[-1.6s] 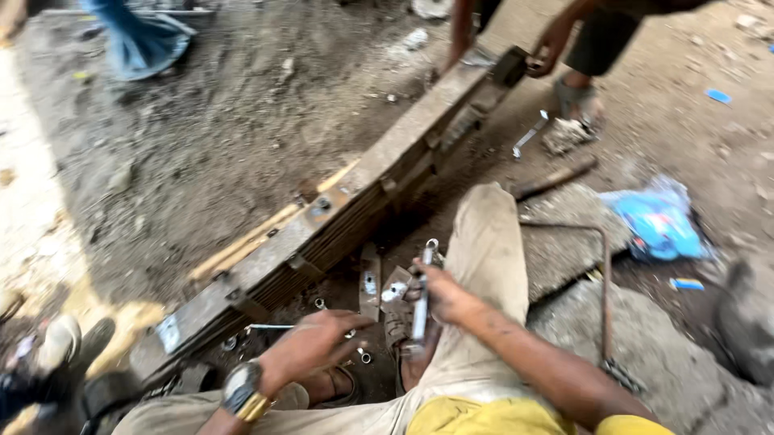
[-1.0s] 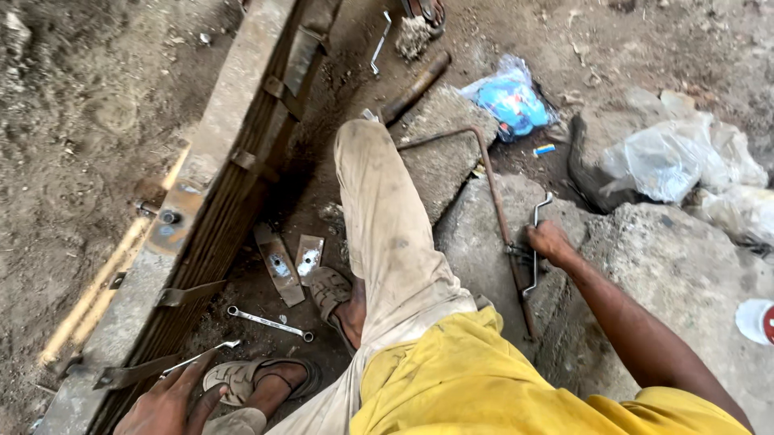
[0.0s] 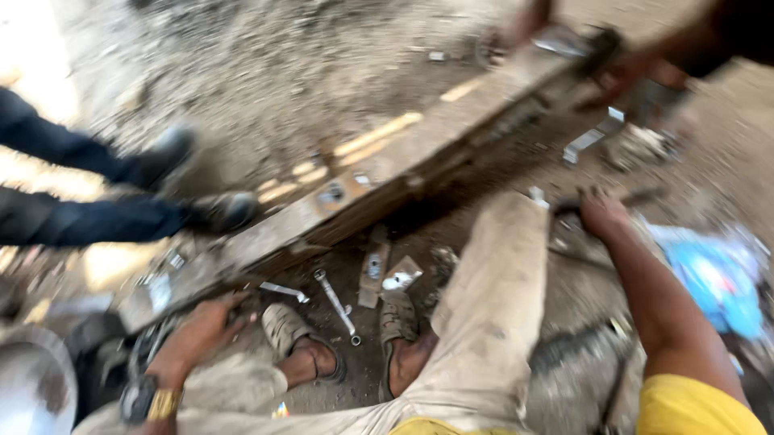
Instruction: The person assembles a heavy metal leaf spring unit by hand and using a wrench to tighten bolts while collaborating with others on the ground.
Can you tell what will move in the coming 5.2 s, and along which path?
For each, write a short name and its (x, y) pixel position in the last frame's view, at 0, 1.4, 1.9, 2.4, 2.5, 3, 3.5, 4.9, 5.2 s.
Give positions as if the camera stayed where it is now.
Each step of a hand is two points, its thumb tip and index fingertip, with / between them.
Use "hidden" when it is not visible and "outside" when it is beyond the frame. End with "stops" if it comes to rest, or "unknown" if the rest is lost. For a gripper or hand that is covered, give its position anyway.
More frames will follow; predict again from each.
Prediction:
wooden-handled hammer: (587, 203) (471, 226) (330, 236) (332, 225) (339, 230) (321, 225) (336, 234) (402, 257) (402, 257)
left hand: (253, 317)/(249, 294) (190, 260)/(190, 248) (157, 250)/(157, 237) (148, 250)/(151, 238) (147, 252)/(148, 237) (144, 252)/(145, 239) (146, 253)/(152, 242) (250, 199)/(236, 198) (259, 189)/(245, 192)
right hand: (586, 209)/(579, 186) (444, 266)/(446, 227) (308, 282)/(306, 258) (309, 273)/(308, 251) (307, 271)/(308, 247) (288, 278)/(294, 261) (299, 289)/(308, 281) (245, 237)/(262, 231) (254, 232)/(268, 226)

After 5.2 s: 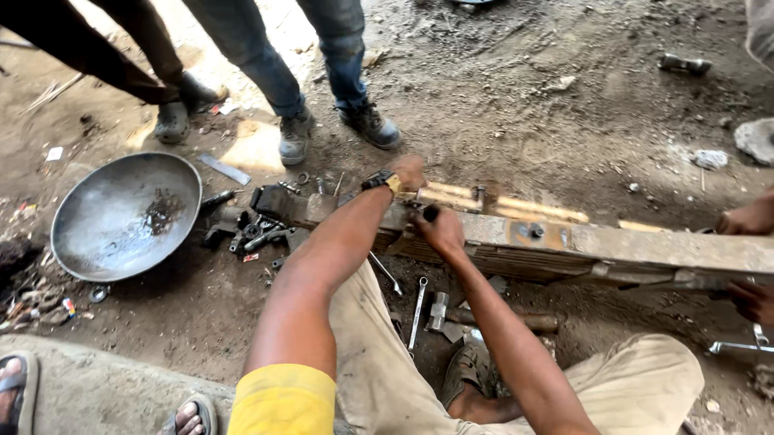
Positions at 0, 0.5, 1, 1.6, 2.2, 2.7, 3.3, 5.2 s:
small combination spanner: (386, 273) (386, 273) (386, 273) (386, 273) (386, 273) (452, 286) (463, 291) hidden
long bolt with metal sleeve: (415, 205) (484, 254) (508, 251) (560, 322) outside outside hidden outside
left hand: (425, 185)/(411, 179) (458, 190)/(453, 186) (495, 239)/(492, 232) (498, 306)/(499, 280) (393, 287)/(395, 279) (453, 285)/(439, 275) (445, 302)/(436, 290) (274, 141)/(271, 133)
right hand: (414, 215)/(422, 218) (480, 252)/(477, 248) (527, 270)/(530, 259) (577, 323)/(560, 326) outside outside outside outside

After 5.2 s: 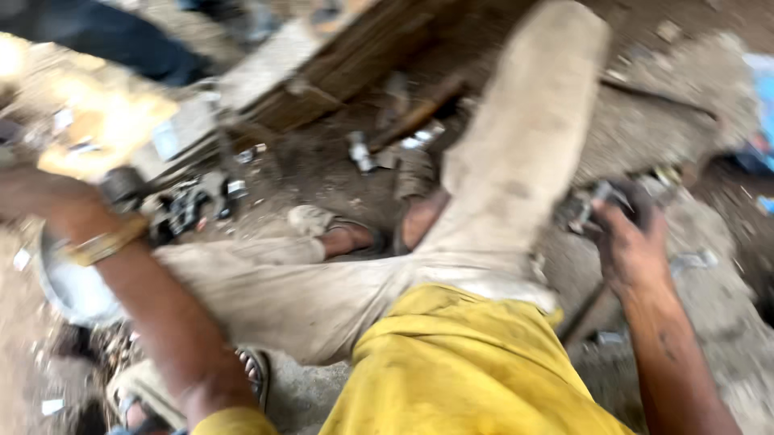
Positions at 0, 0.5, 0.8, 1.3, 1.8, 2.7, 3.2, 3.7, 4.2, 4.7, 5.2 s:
long bolt with metal sleeve: (593, 211) (366, 207) (367, 183) (398, 181) (395, 204) (385, 210) (281, 112) (216, 103) (174, 90) (191, 91) (249, 119)
left hand: outside (361, 211)/(357, 173) (369, 186)/(380, 182) (391, 185)/(394, 179) (401, 208)/(401, 196) (385, 219)/(383, 206) (308, 113)/(299, 101) (252, 89)/(248, 83) (191, 72)/(200, 64) (198, 81)/(239, 110) (228, 109)/(255, 123)
right hand: (596, 200)/(603, 175) (385, 207)/(377, 176) (460, 185)/(451, 168) (642, 250)/(647, 251) (684, 242)/(704, 239) (405, 214)/(400, 197) (326, 114)/(314, 87) (268, 78)/(277, 67) (247, 70)/(230, 41) (257, 69)/(237, 49) (297, 78)/(323, 113)

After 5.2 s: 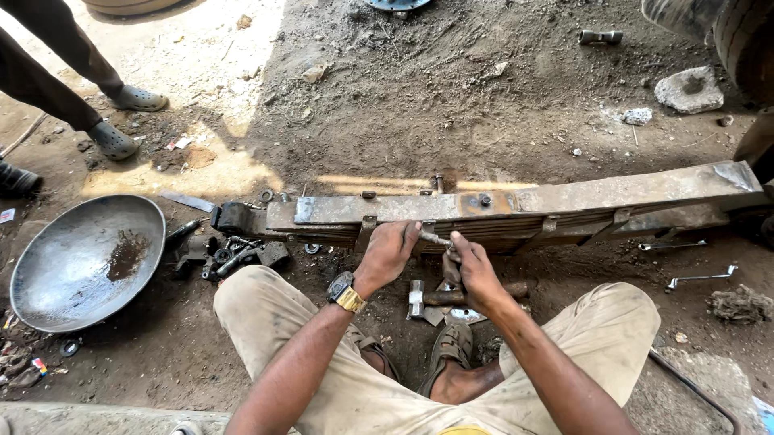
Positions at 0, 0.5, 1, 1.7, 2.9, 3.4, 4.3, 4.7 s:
long bolt with metal sleeve: (435, 239) (447, 258) (499, 323) hidden outside stops
left hand: (420, 223)/(413, 237) (434, 241)/(423, 253) (474, 319)/(479, 309) (437, 320)/(444, 297) (423, 326)/(423, 301) (429, 324)/(432, 299) stops
right hand: (455, 233)/(452, 262) (470, 253)/(465, 264) (506, 311)/(510, 338) outside (605, 358)/(620, 358) (587, 346)/(619, 343) stops

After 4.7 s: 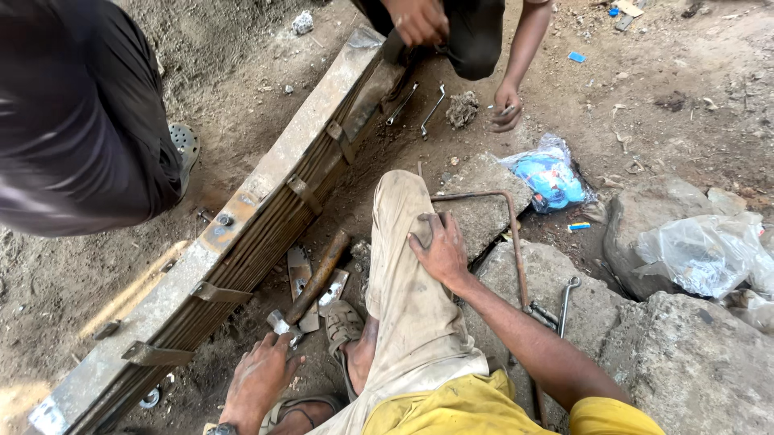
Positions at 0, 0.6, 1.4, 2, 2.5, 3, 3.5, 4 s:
left hand: (301, 359)/(287, 334) (302, 359)/(285, 334) (301, 360)/(288, 335) (302, 360)/(287, 336) (303, 360)/(287, 334) (306, 363)/(292, 341) (310, 367)/(295, 350) (315, 358)/(300, 343)
right hand: (409, 239)/(423, 219) (409, 238)/(422, 218) (442, 210)/(447, 200) (388, 255)/(392, 249) (386, 255)/(393, 247) (411, 206)/(413, 201) (399, 191)/(407, 184) (358, 167)/(362, 155)

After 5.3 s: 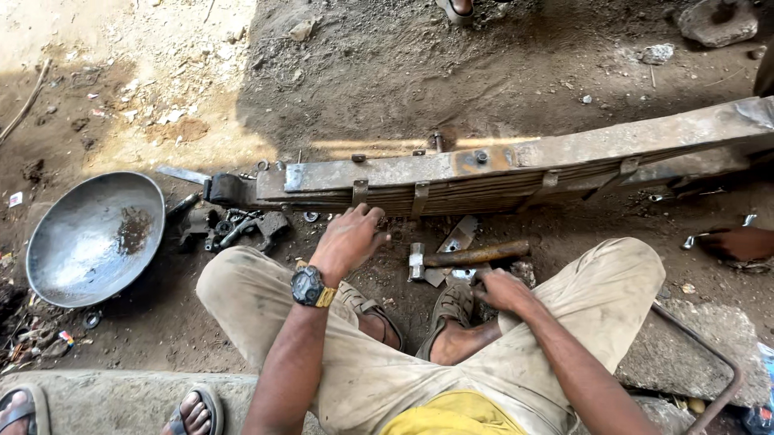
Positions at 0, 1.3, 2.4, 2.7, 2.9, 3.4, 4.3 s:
double-ended ring spanner: hidden hidden hidden hidden hidden (140, 191) (335, 267)
left hand: (387, 238)/(377, 214) (413, 268)/(403, 247) (359, 240)/(346, 210) (287, 197)/(280, 188) (229, 177)/(227, 173) (167, 198)/(164, 184) (339, 284)/(344, 277)
right hand: (474, 294)/(478, 285) (466, 288)/(468, 273) (431, 255)/(433, 243) (387, 263)/(388, 244) (370, 286)/(367, 266) (377, 315)/(376, 287) (757, 322)/(763, 324)

